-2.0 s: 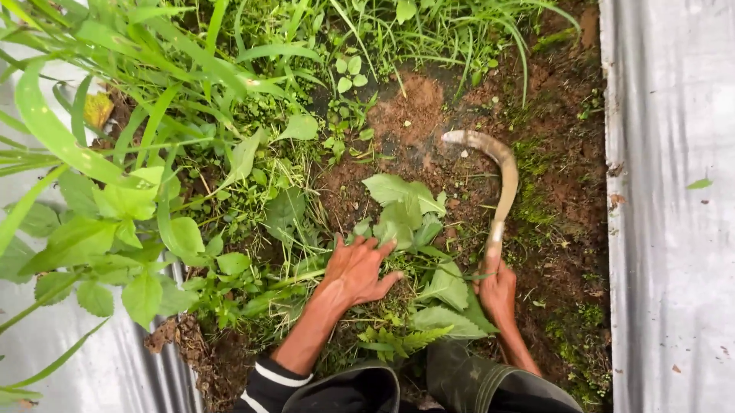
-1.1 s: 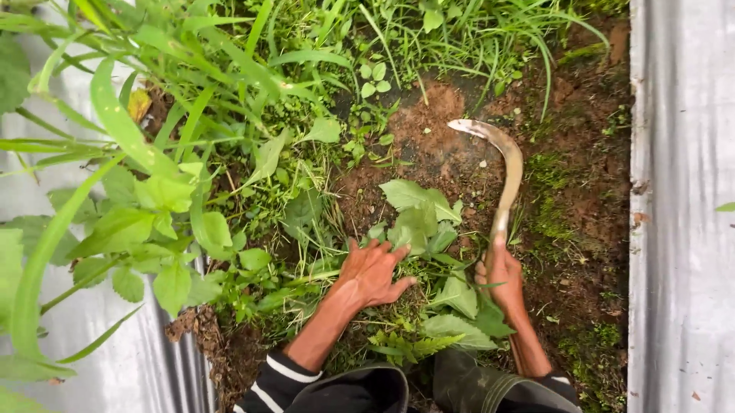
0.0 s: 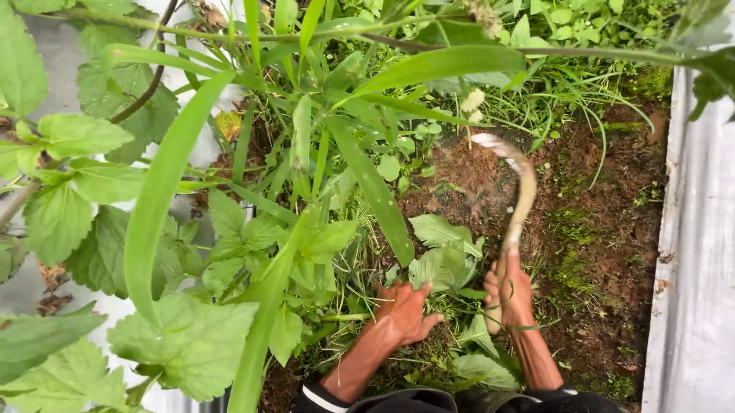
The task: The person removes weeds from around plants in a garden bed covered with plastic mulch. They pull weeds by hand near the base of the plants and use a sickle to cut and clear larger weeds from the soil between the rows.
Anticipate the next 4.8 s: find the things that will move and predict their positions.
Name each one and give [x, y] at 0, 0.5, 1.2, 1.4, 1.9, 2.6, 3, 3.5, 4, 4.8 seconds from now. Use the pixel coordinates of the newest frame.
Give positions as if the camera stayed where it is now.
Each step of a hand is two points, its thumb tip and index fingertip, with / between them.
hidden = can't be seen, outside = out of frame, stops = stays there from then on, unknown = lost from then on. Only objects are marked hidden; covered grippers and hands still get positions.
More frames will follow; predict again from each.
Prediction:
curved sickle with wooden handle: [519, 215] [475, 211] [464, 205] [497, 177] [430, 231] [426, 257] [516, 173] [451, 212] [479, 171] [433, 214]
bunch of cut grass and weeds: [439, 315] [439, 317] [451, 320] [453, 325] [462, 344] [448, 341] [431, 315] [441, 358] [442, 352] [442, 352]
left hand: [441, 315]/[429, 281] [438, 315]/[426, 283] [451, 317]/[434, 292] [454, 318]/[433, 296] [463, 328]/[445, 297] [406, 260]/[343, 249] [390, 235]/[351, 224] [400, 300]/[402, 309] [429, 304]/[378, 259] [366, 227]/[345, 211]
right hand: [506, 252]/[489, 268] [483, 249]/[476, 266] [480, 240]/[480, 262] [491, 218]/[483, 239] [468, 256]/[478, 270] [472, 275]/[483, 280] [526, 214]/[533, 236] [486, 249]/[484, 247] [473, 217]/[480, 220] [449, 253]/[454, 256]

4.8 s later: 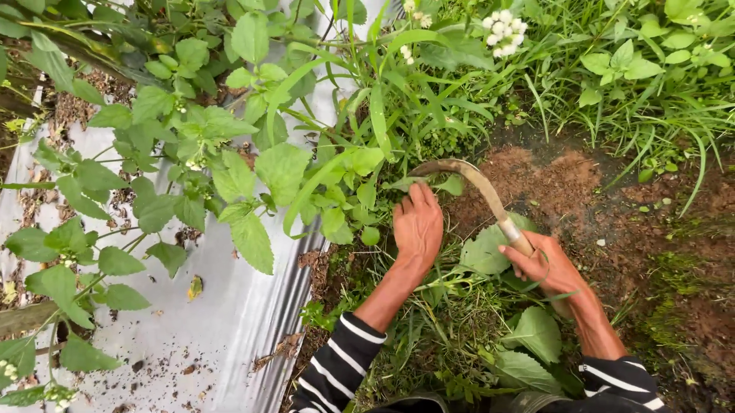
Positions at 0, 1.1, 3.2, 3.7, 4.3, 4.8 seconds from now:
curved sickle with wooden handle: [500, 213] [499, 217] [524, 198] [479, 208] [479, 197] [465, 203]
left hand: [431, 204]/[418, 189] [417, 232]/[410, 224] [379, 232]/[384, 206] [379, 250]/[390, 233] [390, 258]/[401, 241] [397, 266]/[413, 245]
right hand: [507, 252]/[513, 258] [508, 253]/[513, 254] [509, 231]/[513, 251] [505, 237]/[505, 237] [496, 227]/[494, 227] [485, 229]/[485, 231]

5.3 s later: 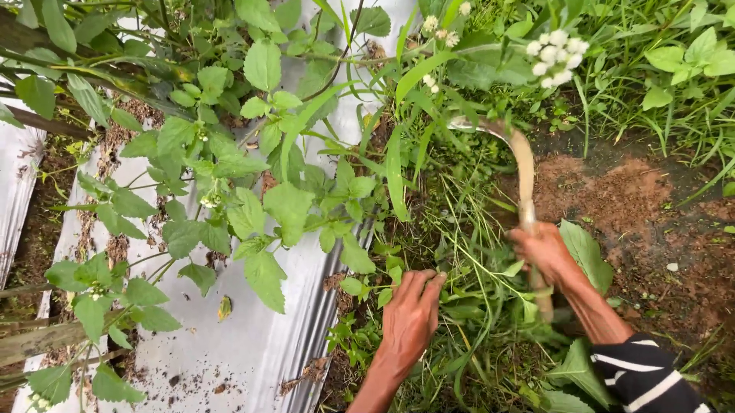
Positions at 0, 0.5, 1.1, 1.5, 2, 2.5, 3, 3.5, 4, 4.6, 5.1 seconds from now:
curved sickle with wooden handle: [526, 195] [511, 205] [507, 205] [518, 202] [488, 213] [495, 200] [532, 181] [499, 212] [537, 180] [508, 185] [530, 215]
left hand: [428, 292]/[441, 274] [430, 292]/[442, 276] [430, 294]/[445, 278] [430, 294]/[445, 279] [433, 294]/[447, 278] [435, 299]/[447, 282] [436, 297]/[447, 283] [434, 299]/[448, 284] [437, 300]/[448, 286] [439, 299]/[449, 283] [434, 194]/[379, 149]
right hand: [511, 245]/[513, 246] [503, 248]/[506, 253] [498, 253]/[499, 256] [501, 243]/[502, 245] [494, 249]/[497, 257] [493, 239]/[496, 243] [509, 220]/[509, 227] [507, 246]/[502, 254] [521, 223]/[513, 229] [498, 233]/[502, 238] [510, 263]/[529, 268]

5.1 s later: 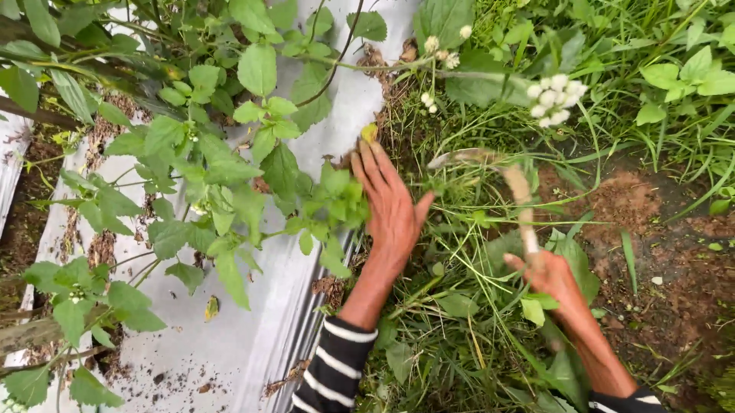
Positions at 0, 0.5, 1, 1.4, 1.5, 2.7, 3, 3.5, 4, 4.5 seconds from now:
curved sickle with wooden handle: [525, 216] [625, 199] [574, 203] [572, 205] [560, 206] [471, 243] [481, 248] [516, 219] [504, 233] [499, 270]
bunch of cut grass and weeds: [473, 319] [473, 319] [472, 297] [474, 298] [473, 296] [441, 311] [443, 323] [451, 328] [455, 336] [458, 342]
small broad-leaved weed plant: [327, 209] [327, 209] [327, 209] [327, 209] [327, 209] [309, 286] [317, 332] [326, 344] [324, 357] [329, 354]
left hand: [430, 193]/[376, 145] [423, 220]/[416, 227] [426, 216]/[413, 184] [407, 211]/[413, 197] [407, 215]/[410, 203] [363, 273]/[369, 261] [377, 293]/[384, 280] [394, 311]/[412, 301] [403, 340]/[427, 321] [410, 344]/[433, 326]
right hand: [503, 263]/[522, 269] [589, 238]/[598, 249] [550, 245]/[568, 263] [546, 247]/[563, 264] [540, 249]/[550, 263] [499, 281]/[500, 283] [504, 290]/[514, 289] [509, 261]/[520, 270] [516, 273]/[524, 275] [539, 289]/[536, 292]

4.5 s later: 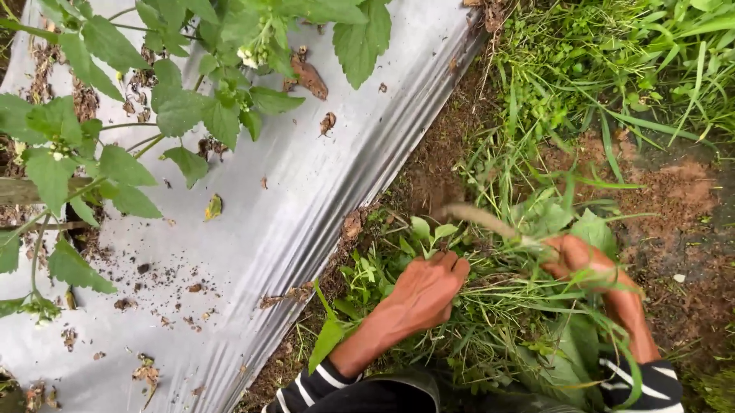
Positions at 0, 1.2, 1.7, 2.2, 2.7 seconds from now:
curved sickle with wooden handle: [514, 235] [618, 195] [653, 192] [637, 167] [569, 195]
bunch of cut grass and weeds: [488, 296] [493, 287] [508, 275] [512, 265] [522, 281]
small broad-leaved weed plant: [373, 281] [381, 232] stops
left hand: [425, 287]/[453, 275] [487, 198]/[517, 168] [520, 172]/[516, 180] [518, 201]/[511, 208] [499, 229]/[507, 228]
right hand: [549, 262]/[546, 263] [592, 235]/[608, 250] [613, 226]/[629, 241] [601, 207]/[604, 207] [608, 220]/[598, 216]

